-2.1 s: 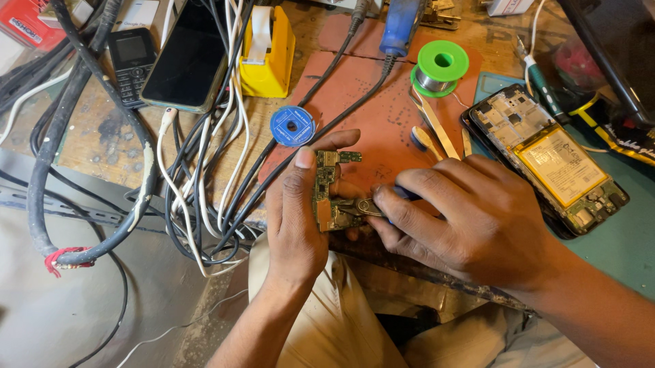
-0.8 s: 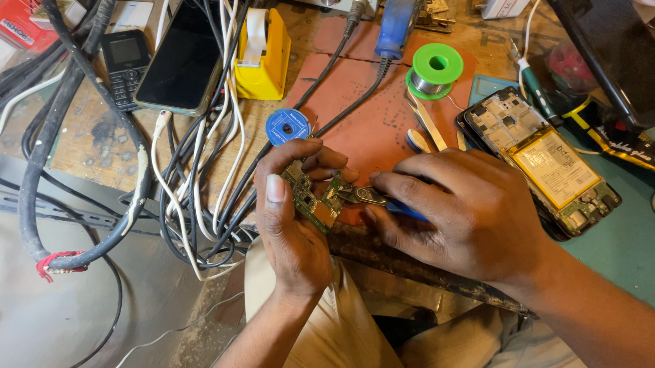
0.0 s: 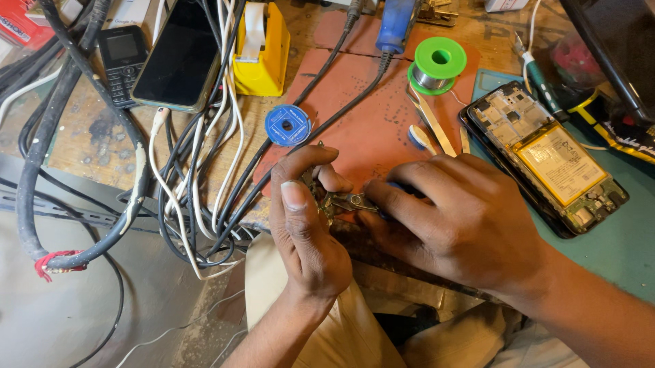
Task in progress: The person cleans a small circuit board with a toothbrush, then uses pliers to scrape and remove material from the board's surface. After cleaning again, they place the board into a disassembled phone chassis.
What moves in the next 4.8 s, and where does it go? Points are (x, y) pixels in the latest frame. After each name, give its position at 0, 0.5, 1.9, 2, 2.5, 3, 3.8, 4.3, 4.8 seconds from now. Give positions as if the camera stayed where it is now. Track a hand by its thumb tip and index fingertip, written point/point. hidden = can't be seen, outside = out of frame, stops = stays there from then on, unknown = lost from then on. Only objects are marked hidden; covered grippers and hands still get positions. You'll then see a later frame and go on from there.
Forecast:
small green circuit board: (322, 201) (317, 198) (309, 195) (310, 195) (309, 195) (311, 194) (310, 192) (312, 191) (315, 173)
blue-handled pliers: (375, 205) (374, 204) (374, 194) (373, 194) (379, 205) (385, 202) (383, 205) (390, 203) (400, 193)
left hand: (288, 191)/(328, 160) (273, 177)/(322, 146) (255, 170)/(294, 137) (255, 171)/(293, 136) (256, 171)/(289, 134) (253, 168)/(292, 134) (258, 172)/(295, 135) (260, 166)/(301, 134) (285, 163)/(286, 102)
right hand: (371, 223)/(376, 192) (370, 221)/(377, 188) (365, 211)/(367, 178) (365, 211)/(367, 179) (359, 213)/(366, 191) (363, 211)/(368, 196) (366, 214)/(371, 191) (369, 211)/(371, 198) (375, 200)/(377, 190)

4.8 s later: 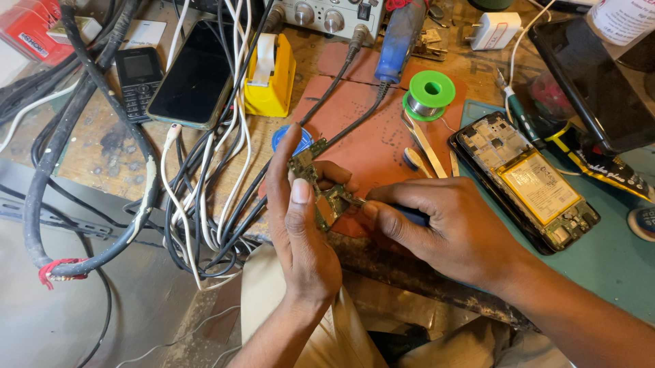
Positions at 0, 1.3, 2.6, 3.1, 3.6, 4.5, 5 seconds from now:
small green circuit board: (321, 192) (331, 174) (333, 167) (345, 165) (328, 158) (340, 163) (339, 162)
blue-handled pliers: (394, 211) (399, 202) (400, 204) (399, 218) (413, 194) stops
left hand: (297, 183)/(296, 129) (335, 198)/(319, 134) (345, 206)/(325, 130) (340, 203)/(329, 144) (342, 198)/(310, 130) (361, 210)/(323, 149) (361, 209)/(327, 155)
right hand: (372, 217)/(373, 208) (388, 212)/(390, 186) (397, 203)/(386, 218) (399, 202)/(389, 227) (403, 199)/(394, 190) (392, 202)/(402, 165) (394, 205)/(402, 170)

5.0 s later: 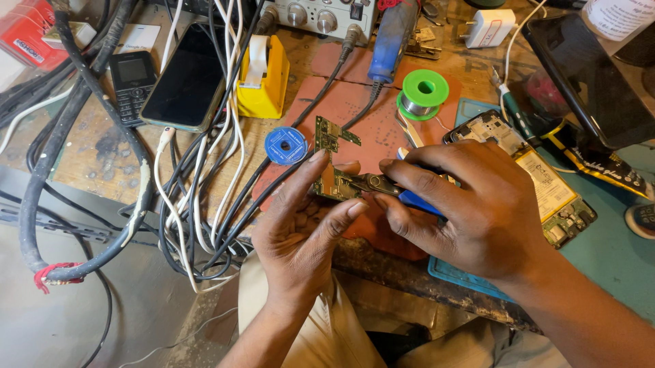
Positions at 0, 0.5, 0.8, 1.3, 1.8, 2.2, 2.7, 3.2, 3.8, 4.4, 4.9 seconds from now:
small green circuit board: (332, 164) (332, 163) (331, 163) (335, 162) (355, 170) (350, 175) (348, 191) (345, 188) (348, 188) (346, 203) (346, 203)
blue-handled pliers: (401, 193) (401, 194) (401, 194) (403, 197) (406, 199) (408, 199) (412, 199) (408, 200) (406, 200) stops
left hand: (354, 210)/(320, 156) (357, 210)/(317, 151) (356, 207)/(312, 146) (353, 204)/(316, 146) (347, 206)/(346, 160) (356, 208)/(343, 155) (372, 227)/(328, 159) (358, 226)/(327, 172) (362, 228)/(332, 174) (365, 231)/(340, 162) (364, 234)/(338, 169)
right hand: (386, 207)/(394, 170) (384, 206)/(395, 168) (384, 208)/(394, 168) (387, 203)/(398, 172) (400, 202)/(407, 178) (398, 200)/(407, 173) (396, 211)/(407, 177) (389, 210)/(395, 173) (386, 210)/(394, 177) (386, 219)/(395, 181) (386, 218)/(392, 180)

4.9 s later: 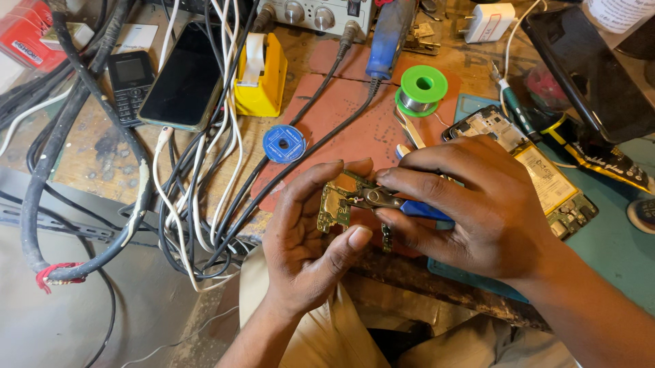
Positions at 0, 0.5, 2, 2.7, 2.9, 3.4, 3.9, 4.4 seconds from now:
small green circuit board: (344, 202) (341, 200) (350, 192) (353, 193) (356, 195) (344, 211) (329, 219) (331, 213)
blue-handled pliers: (401, 203) (401, 208) (412, 179) (407, 182) (405, 182) (404, 194) (408, 206) (409, 199)
left hand: (362, 234)/(336, 168) (353, 232)/(336, 166) (367, 242)/(326, 132) (377, 242)/(320, 128) (381, 245)/(326, 133) (358, 249)/(336, 148) (277, 231)/(355, 167) (334, 244)/(353, 160)
right hand: (385, 217)/(389, 179) (381, 223)/(392, 186) (394, 189)/(400, 165) (388, 194)/(395, 160) (384, 195)/(393, 160) (388, 209)/(391, 182) (392, 215)/(384, 219) (396, 205)/(384, 211)

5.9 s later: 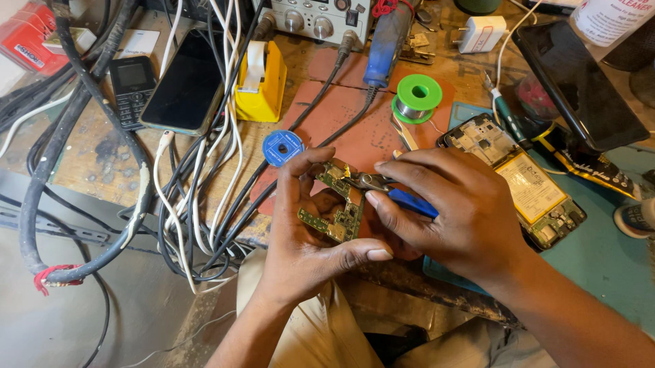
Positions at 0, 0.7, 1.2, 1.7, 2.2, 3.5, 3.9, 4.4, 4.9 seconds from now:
small green circuit board: (340, 202) (333, 210) (315, 218) (316, 210) (314, 211) (309, 221) (310, 209) stops
blue-handled pliers: (393, 192) (394, 202) (400, 209) (397, 199) (396, 200) (393, 212) (391, 205) (402, 203) (400, 194)
left hand: (384, 253)/(328, 153) (359, 227)/(335, 159) (342, 231)/(336, 177) (353, 229)/(325, 165) (348, 228)/(320, 167) (341, 229)/(325, 173) (345, 215)/(332, 166) (339, 218)/(340, 173) (337, 214)/(331, 164)
right hand: (375, 199)/(385, 167) (379, 213)/(387, 183) (387, 222)/(382, 202) (380, 208)/(383, 173) (379, 210)/(385, 175) (374, 218)/(384, 190) (375, 210)/(384, 185) (391, 210)/(378, 204) (383, 204)/(387, 172)

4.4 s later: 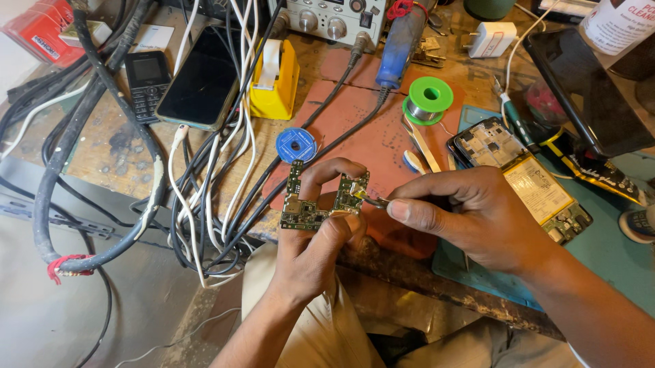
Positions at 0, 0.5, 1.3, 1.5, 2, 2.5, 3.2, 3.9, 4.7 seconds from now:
small green circuit board: (322, 204) (318, 205) (337, 201) (347, 199) (327, 197) (312, 190) (354, 188) (363, 187) (370, 193)
blue-handled pliers: (411, 204) (412, 195) (409, 194) (409, 197) (400, 208) (407, 204) (432, 187) (423, 178) (411, 177)
left hand: (351, 217)/(352, 173) (349, 213)/(343, 164) (350, 214)/(365, 153) (352, 216)/(369, 156) (338, 209)/(357, 162) (333, 212)/(348, 166) (345, 197)/(375, 151) (368, 225)/(366, 144) (388, 239)/(365, 148)
right hand: (402, 210)/(388, 205) (395, 204)/(400, 173) (404, 209)/(402, 176) (408, 207)/(408, 178) (386, 226)/(396, 187) (384, 215)/(378, 208) (417, 199)/(421, 166) (405, 185)/(411, 150) (396, 186)/(408, 158)

